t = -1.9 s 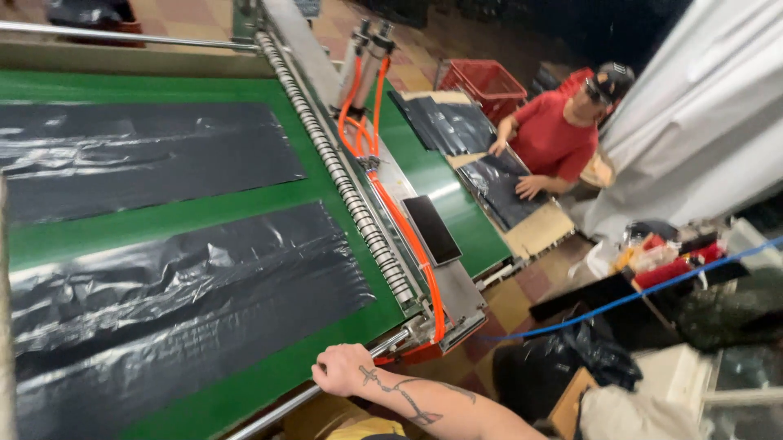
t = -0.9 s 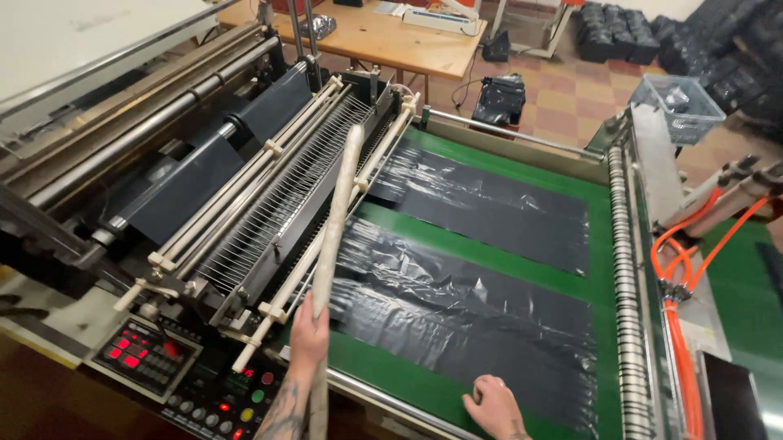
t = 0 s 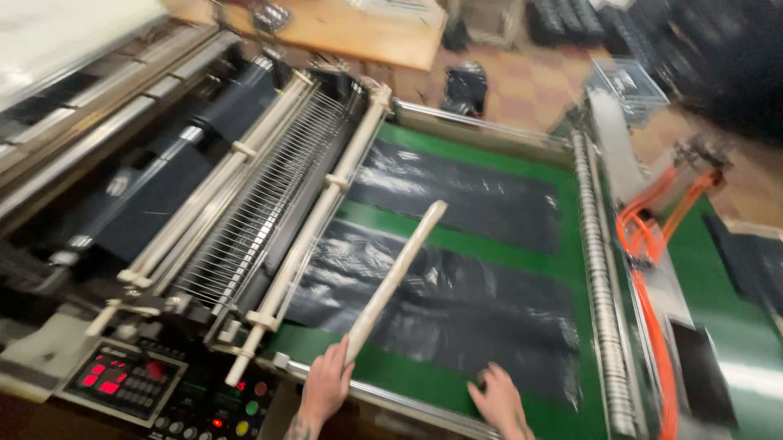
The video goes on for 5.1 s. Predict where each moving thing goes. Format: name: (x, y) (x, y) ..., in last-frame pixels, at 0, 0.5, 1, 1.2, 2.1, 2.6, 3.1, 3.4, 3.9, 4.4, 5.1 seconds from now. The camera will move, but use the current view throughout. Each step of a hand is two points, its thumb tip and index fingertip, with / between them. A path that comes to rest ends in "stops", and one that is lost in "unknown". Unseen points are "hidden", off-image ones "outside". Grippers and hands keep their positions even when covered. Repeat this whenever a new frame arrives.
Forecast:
long cream-colored wrapped stick: (377, 306) (328, 281) (429, 250) (485, 291) (342, 294) (395, 268) (413, 310) (330, 294) (341, 254) (494, 303) (342, 278)
left hand: (356, 364)/(350, 337) (324, 338)/(308, 318) (430, 272)/(422, 265) (470, 305)/(468, 302) (338, 364)/(321, 343) (396, 292)/(383, 272) (389, 350)/(386, 328) (326, 353)/(312, 331) (342, 299)/(327, 280) (497, 308)/(489, 291) (340, 344)/(324, 323)
right hand: (470, 386)/(478, 389) (472, 376)/(485, 360) (454, 375)/(472, 347) (478, 381)/(503, 363) (476, 379)/(494, 382) unknown

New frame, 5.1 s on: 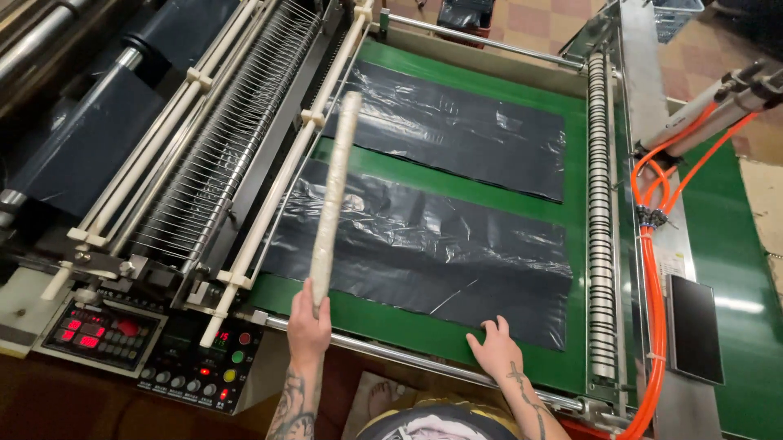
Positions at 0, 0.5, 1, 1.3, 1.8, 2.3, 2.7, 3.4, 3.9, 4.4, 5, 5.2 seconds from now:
long cream-colored wrapped stick: (325, 232) (355, 198) (472, 241) (392, 263) (323, 207) (422, 195) (490, 242) (316, 231) (412, 202) (440, 244) (289, 241) (298, 223)
left hand: (326, 301)/(309, 280) (354, 237)/(337, 218) (467, 254)/(461, 236) (369, 309)/(363, 286) (317, 281)/(300, 260) (414, 227)/(403, 208) (490, 259)/(484, 250) (313, 309)/(291, 283) (409, 234)/(400, 215) (427, 278)/(422, 253) (312, 312)/(283, 295) (311, 280)/(283, 259)
right hand: (470, 336)/(484, 330) (434, 360)/(429, 334) (472, 358)/(481, 352) (474, 356)/(483, 357) (471, 349)/(488, 329) (480, 336)/(490, 337) (479, 341)/(489, 329) (471, 340)/(485, 327) (438, 325)/(450, 298) (475, 351)/(492, 339) (469, 355)/(488, 339) (463, 356)/(472, 343)

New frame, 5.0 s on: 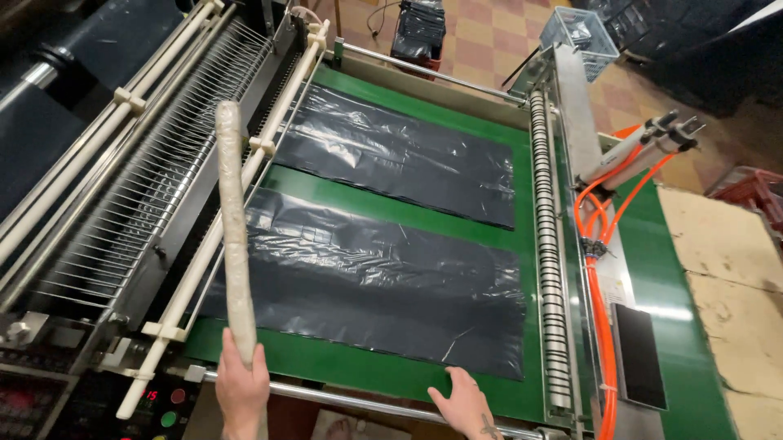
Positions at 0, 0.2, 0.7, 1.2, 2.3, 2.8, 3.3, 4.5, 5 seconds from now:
long cream-colored wrapped stick: (237, 269) (249, 249) (467, 276) (335, 267) (453, 266) (360, 261) (254, 255) (305, 272) (302, 292)
left hand: (261, 349)/(228, 330) (261, 312)/(230, 288) (460, 291)/(457, 265) (306, 338)/(296, 305) (454, 268)/(447, 255) unknown
right hand: (429, 388)/(448, 369) (423, 389)/(432, 374) (451, 359)/(461, 347) (445, 389)/(450, 393) (437, 372)/(449, 363) (442, 390)/(452, 387) (427, 364)/(432, 352) (393, 383)/(406, 406) (392, 400)/(408, 410)

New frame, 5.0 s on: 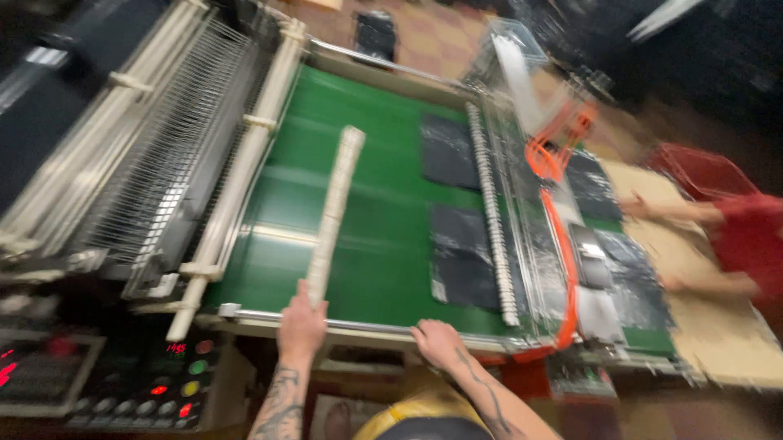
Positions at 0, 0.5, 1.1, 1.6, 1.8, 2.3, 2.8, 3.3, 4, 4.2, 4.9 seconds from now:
long cream-colored wrapped stick: (325, 244) (315, 233) (431, 199) (406, 241) (373, 260) (349, 242) (295, 187) (440, 219) (314, 221) (316, 219) (433, 220)
left hand: (326, 301)/(306, 280) (318, 284)/(294, 270) (431, 214)/(419, 201) (383, 278)/(375, 256) (350, 315)/(339, 292) (343, 306)/(323, 283) (316, 234)/(283, 220) (442, 223)/(438, 221) (322, 291)/(299, 271) (319, 294)/(296, 274) (433, 233)/(420, 220)
right hand: (411, 329)/(424, 339) (428, 330)/(436, 338) (416, 292)/(419, 281) (428, 297)/(433, 289) (427, 296)/(432, 287) (422, 300)/(430, 286) (426, 298)/(432, 286) (423, 297)/(433, 303) (417, 304)/(423, 301) (416, 304)/(421, 302) (428, 295)/(436, 296)

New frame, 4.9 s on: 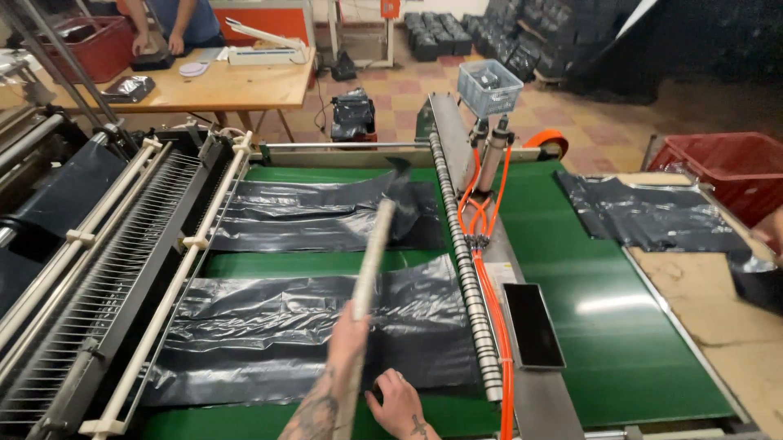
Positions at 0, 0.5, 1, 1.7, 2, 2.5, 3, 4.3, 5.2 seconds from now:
long cream-colored wrapped stick: (363, 299) (307, 350) (217, 343) (374, 307) (326, 327) (172, 318) (256, 294) (200, 335) (343, 345)
left hand: (363, 316)/(352, 302) (294, 401)/(283, 373) (234, 421)/(205, 405) (371, 317)/(367, 304) (309, 375)/(302, 349) (209, 390)/(173, 383) (262, 326)/(244, 313) (208, 395)/(182, 379) (325, 383)/(319, 356)
right hand: (365, 391)/(376, 389) (376, 398)/(387, 394) (376, 398)/(387, 401) (370, 391)/(381, 386) (369, 395)/(383, 383) (375, 388)/(382, 391) (356, 397)/(368, 405) (367, 391)/(379, 396) (373, 402)/(382, 394)

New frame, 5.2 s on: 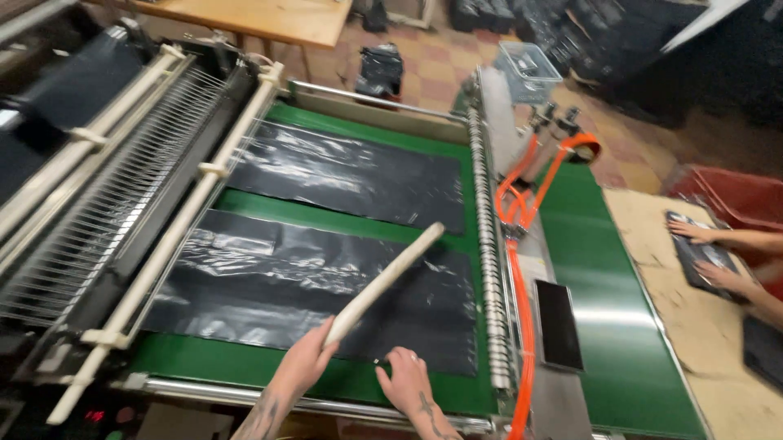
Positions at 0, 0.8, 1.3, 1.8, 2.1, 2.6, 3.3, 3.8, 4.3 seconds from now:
long cream-colored wrapped stick: (357, 308) (213, 259) (409, 291) (256, 265) (191, 268) (239, 228) (345, 291) (188, 247) (336, 253)
left hand: (335, 341)/(331, 314) (220, 318)/(197, 301) (412, 295)/(406, 287) (252, 343)/(228, 315) (220, 346)/(183, 330) (253, 259)/(230, 240) (318, 328)/(314, 299) (203, 320)/(171, 302) (341, 261)/(329, 248)
right hand: (378, 367)/(386, 362) (377, 372)/(386, 364) (374, 382)/(386, 389) (376, 375)/(385, 366) (378, 373)/(387, 367) (366, 382)/(371, 371) (379, 376)/(388, 365) (379, 372)/(387, 372) (367, 380)/(378, 385)

